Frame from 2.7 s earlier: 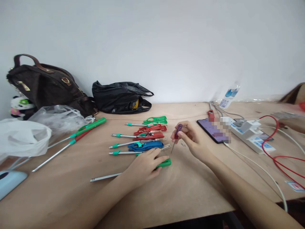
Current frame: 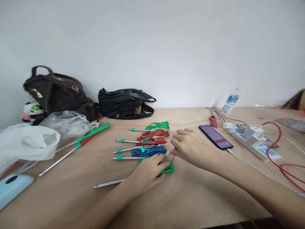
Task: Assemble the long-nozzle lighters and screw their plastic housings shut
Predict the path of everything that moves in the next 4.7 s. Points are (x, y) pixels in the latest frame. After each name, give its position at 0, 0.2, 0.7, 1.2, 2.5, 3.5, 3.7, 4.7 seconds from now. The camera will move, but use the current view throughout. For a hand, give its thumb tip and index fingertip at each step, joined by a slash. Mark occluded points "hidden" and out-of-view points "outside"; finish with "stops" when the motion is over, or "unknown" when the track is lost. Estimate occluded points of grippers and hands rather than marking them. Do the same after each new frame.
right hand: (174, 147)/(176, 151) (176, 148)/(176, 150) (176, 146)/(174, 148) (172, 149)/(177, 152) (175, 149)/(180, 152) (174, 148)/(177, 151) (173, 149)/(179, 151) (175, 147)/(171, 147)

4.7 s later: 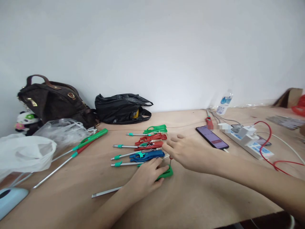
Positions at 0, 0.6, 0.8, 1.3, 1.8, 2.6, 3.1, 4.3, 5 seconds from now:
small purple-handled screwdriver: (171, 158) (170, 159) (170, 158) (170, 159) (169, 161) (169, 159) (169, 156) (169, 164) (177, 151)
right hand: (173, 150)/(169, 150) (173, 150)/(169, 152) (171, 149)/(172, 153) (169, 153)/(172, 156) (166, 155)/(169, 155) (170, 152)/(166, 153) (170, 149)/(170, 151) (169, 155)/(171, 160) (177, 141)/(181, 147)

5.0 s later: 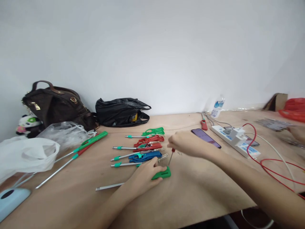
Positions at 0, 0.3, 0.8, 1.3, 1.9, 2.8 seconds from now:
small purple-handled screwdriver: (173, 150) (180, 132) (174, 138) stops
left hand: (159, 179)/(166, 170) (157, 183)/(167, 175) (160, 192)/(168, 178) (138, 156)/(141, 159) (134, 162)/(135, 163) (134, 156)/(136, 160)
right hand: (173, 141)/(176, 147) (181, 131)/(182, 132) (176, 139)/(176, 140) (163, 156)/(160, 156) (161, 152)/(160, 156) (161, 153)/(163, 156)

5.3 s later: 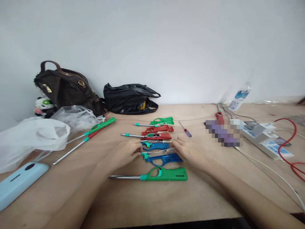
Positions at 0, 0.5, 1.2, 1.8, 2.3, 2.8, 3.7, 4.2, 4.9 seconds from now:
metal nozzle tube with teal collar and wires: (147, 152) (146, 152) (144, 148) (142, 143) (143, 158) stops
left hand: (141, 152)/(141, 153) (140, 151)/(141, 152) (136, 147)/(137, 151) (137, 143)/(138, 146) (138, 159)/(138, 162) unknown
right hand: (176, 149)/(172, 151) (171, 151)/(171, 154) (175, 147)/(172, 147) (174, 147)/(170, 148) (176, 155)/(173, 156) (175, 157)/(172, 157) (173, 156)/(171, 156) (170, 152)/(169, 155) (171, 153)/(169, 158)

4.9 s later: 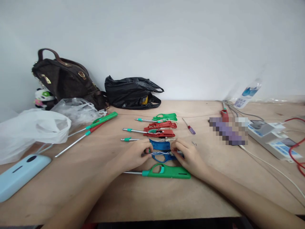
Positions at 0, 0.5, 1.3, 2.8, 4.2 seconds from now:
left hand: (150, 154)/(150, 155) (158, 153)/(157, 155) (161, 154)/(162, 154) (146, 152)/(149, 157) (145, 146)/(148, 148)

